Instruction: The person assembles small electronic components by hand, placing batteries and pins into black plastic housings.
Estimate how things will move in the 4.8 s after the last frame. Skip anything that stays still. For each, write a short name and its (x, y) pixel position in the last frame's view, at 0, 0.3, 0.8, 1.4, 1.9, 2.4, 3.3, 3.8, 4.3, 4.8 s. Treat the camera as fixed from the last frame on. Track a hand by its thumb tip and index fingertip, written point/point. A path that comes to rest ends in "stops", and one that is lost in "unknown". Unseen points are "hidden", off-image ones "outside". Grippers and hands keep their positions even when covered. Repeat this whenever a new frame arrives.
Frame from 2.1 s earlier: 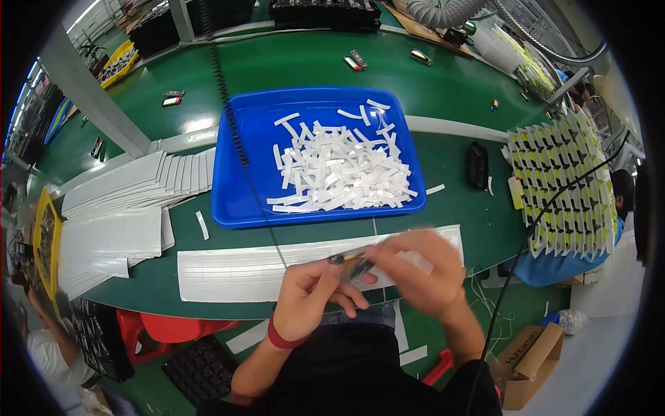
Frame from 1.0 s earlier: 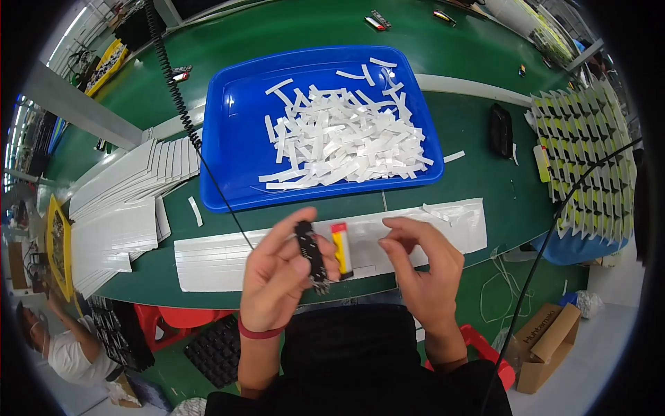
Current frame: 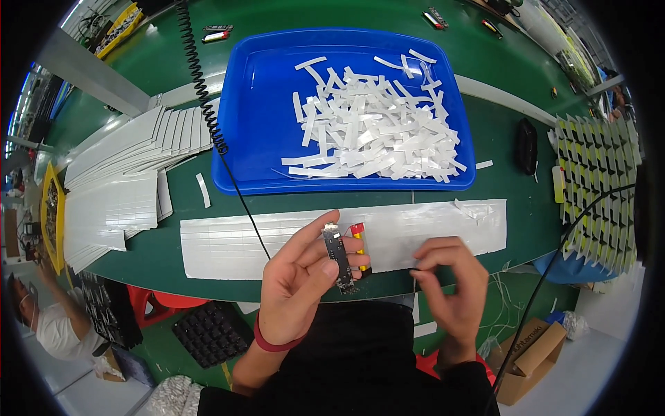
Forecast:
black circuit board with red-tipped battery: (344, 255) (356, 272) (357, 277) (355, 289) (346, 288) (353, 271) (354, 273) (352, 270) (301, 262) (345, 277)
small white-backed adhesive strip: (414, 275) (423, 284) (359, 292) (355, 296) (353, 293) (351, 290) (351, 292) (353, 290) hidden hidden
left hand: (333, 264)/(332, 213) (339, 279)/(350, 227) (342, 291)/(356, 236) (349, 315)/(362, 250) (342, 288)/(358, 262) (353, 298)/(360, 267) (351, 298)/(360, 269) (349, 292)/(358, 268) (294, 277)/(281, 233) (332, 291)/(335, 243)
right hand: (410, 273)/(421, 263) (412, 284)/(429, 267) (370, 287)/(377, 264) (368, 285)/(368, 267) (380, 286)/(392, 250) (366, 293)/(367, 278) (367, 296)/(368, 281) (365, 292)/(371, 281) (447, 170)/(447, 158) (373, 273)/(361, 258)

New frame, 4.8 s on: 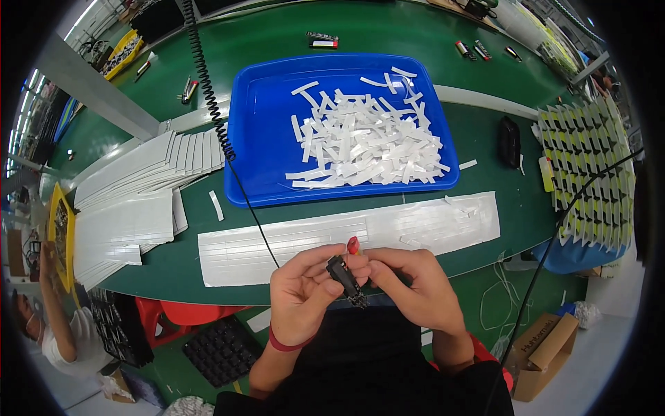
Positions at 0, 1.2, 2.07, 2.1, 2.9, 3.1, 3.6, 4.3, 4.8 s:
black circuit board with red-tipped battery: (347, 274) (355, 296) (347, 283) (347, 280) (430, 188) (481, 47) hidden hidden hidden
black circuit board with red-tipped battery: (323, 41) (323, 41) (323, 41) (323, 41) (323, 41) (323, 41) (395, 34) (383, 251) (371, 266)
left hand: (336, 287)/(336, 244) (354, 299)/(352, 279) (350, 295)/(348, 262) (349, 292)/(348, 258) (363, 292)/(363, 246) (364, 292)/(369, 253) (360, 289)/(365, 254) (368, 268)/(387, 254) (364, 276)/(365, 243)
right hand: (372, 269)/(360, 257) (365, 308)/(367, 277) (362, 296)/(360, 266) (362, 293)/(360, 263) (446, 196)/(443, 201) (484, 53)/(476, 58) (398, 41)/(394, 35) (404, 263)/(398, 248) (368, 302)/(386, 275)

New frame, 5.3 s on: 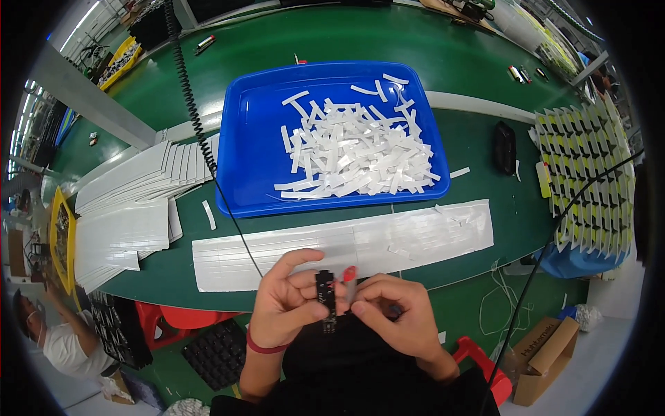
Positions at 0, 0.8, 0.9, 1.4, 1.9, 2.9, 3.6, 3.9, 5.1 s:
black circuit board with red-tipped battery: (334, 295) (297, 253) (297, 253) (297, 259) (320, 280) (323, 293) (324, 276) (329, 278) (288, 268)
small white-backed adhesive strip: hidden hidden hidden (394, 227) (312, 298) (316, 292) (320, 292) (324, 293) hidden
left hand: (323, 310)/(314, 250) (288, 266)/(270, 226) (288, 266)/(271, 226) (275, 268)/(274, 227) (298, 290)/(305, 243) (318, 300)/(321, 265) (323, 299)/(321, 274) (322, 298)/(324, 277) (276, 288)/(259, 256)
right hand: (357, 307)/(361, 301) (330, 247)/(328, 232) (330, 248)/(329, 233) (394, 226)/(411, 215) (322, 293)/(320, 270) (326, 279)/(323, 248) (332, 296)/(329, 279) (333, 296)/(331, 281) (367, 255)/(371, 244)

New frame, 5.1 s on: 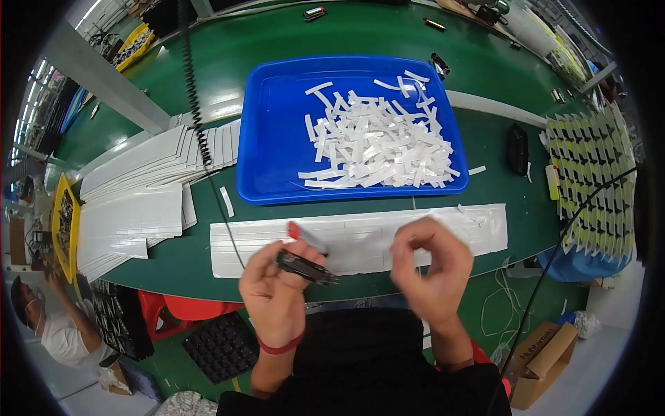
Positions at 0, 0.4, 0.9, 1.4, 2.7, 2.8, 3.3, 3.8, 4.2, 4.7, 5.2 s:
black circuit board with red-tipped battery: (306, 259) (323, 272) (356, 268) (372, 293) (374, 294) (371, 297) (373, 293) (363, 291) (359, 290) (355, 273) (459, 126)
left hand: (299, 277)/(282, 244) (310, 283)/(307, 248) (348, 283)/(341, 246) (357, 294)/(361, 272) (361, 298)/(366, 274) (360, 300)/(364, 275) (354, 296)/(363, 278) (351, 291)/(355, 271) (345, 291)/(352, 270) (346, 281)/(339, 239) (362, 279)/(376, 250)
right hand: (392, 246)/(396, 235) (440, 183)/(437, 157) (372, 272)/(371, 251) (376, 301)/(381, 271) (377, 299)/(381, 273) (375, 303)/(378, 278) (392, 301)/(382, 279) (367, 301)/(370, 271) (364, 299)/(366, 271) (363, 288)/(367, 260) (471, 128)/(468, 139)

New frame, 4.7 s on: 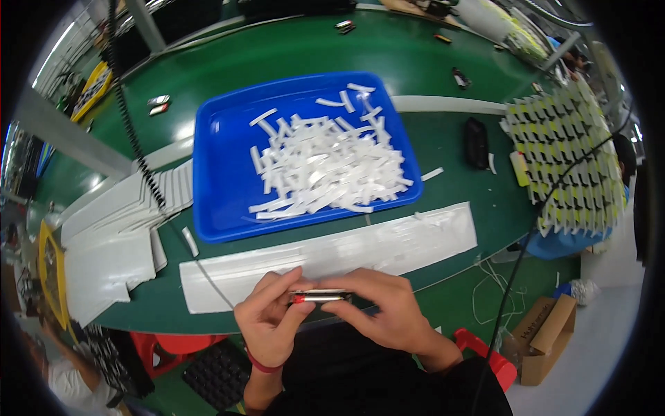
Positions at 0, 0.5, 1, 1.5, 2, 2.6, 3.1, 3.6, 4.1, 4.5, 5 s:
black circuit board with red-tipped battery: (319, 296) (414, 130) hidden hidden hidden hidden hidden hidden hidden hidden hidden
black circuit board with red-tipped battery: (460, 78) (460, 78) (470, 80) (466, 85) (368, 267) (342, 291) (332, 297) (295, 286) (294, 293) (294, 282) (302, 283)
left hand: (313, 304)/(298, 266) (332, 299)/(340, 270) (335, 298)/(345, 274) (326, 291)/(338, 273) (348, 296)/(352, 264) (331, 313)/(329, 282) (322, 302)/(319, 257) (300, 303)/(293, 256) (282, 303)/(293, 268) (266, 281)/(289, 252) (276, 282)/(300, 250)
right hand: (329, 310)/(327, 283) (427, 131)/(425, 142) (468, 74)/(476, 74) (471, 92)/(468, 83) (375, 277)/(386, 259) (356, 277)/(345, 259) (353, 300)/(341, 292) (330, 273)/(321, 250) (325, 268)/(320, 245) (331, 266)/(321, 247) (374, 247)/(387, 237)

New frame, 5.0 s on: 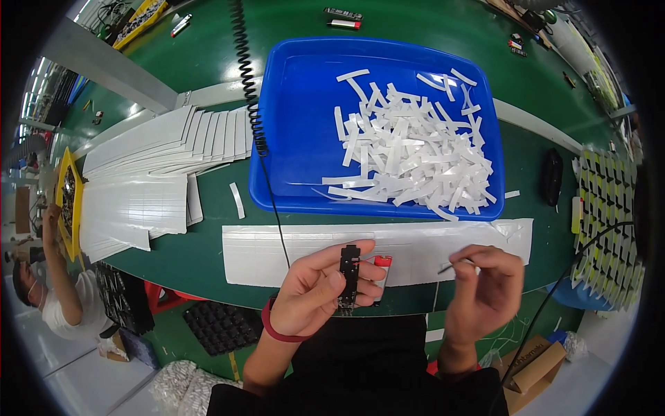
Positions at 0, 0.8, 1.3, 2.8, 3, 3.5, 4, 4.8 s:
black circuit board with red-tipped battery: (361, 278) (366, 279) (366, 285) (372, 276) (373, 277) (372, 277) (325, 264) (395, 281)
small white-backed adhesive strip: (452, 266) (362, 296) (365, 293) (370, 293) (370, 293) (372, 294) hidden hidden
left hand: (335, 273)/(364, 239) (355, 300)/(373, 247) (365, 310)/(382, 258) (372, 304)/(381, 266) (374, 303)/(384, 266) (371, 300)/(382, 269) (330, 282)/(327, 241) (377, 302)/(398, 259)
right hand: (449, 261)/(466, 257) (373, 295)/(374, 275) (375, 287)/(378, 265) (385, 300)/(387, 285) (386, 301)/(388, 285) (385, 301)/(389, 287) (455, 235)/(461, 224) (404, 288)/(405, 272)

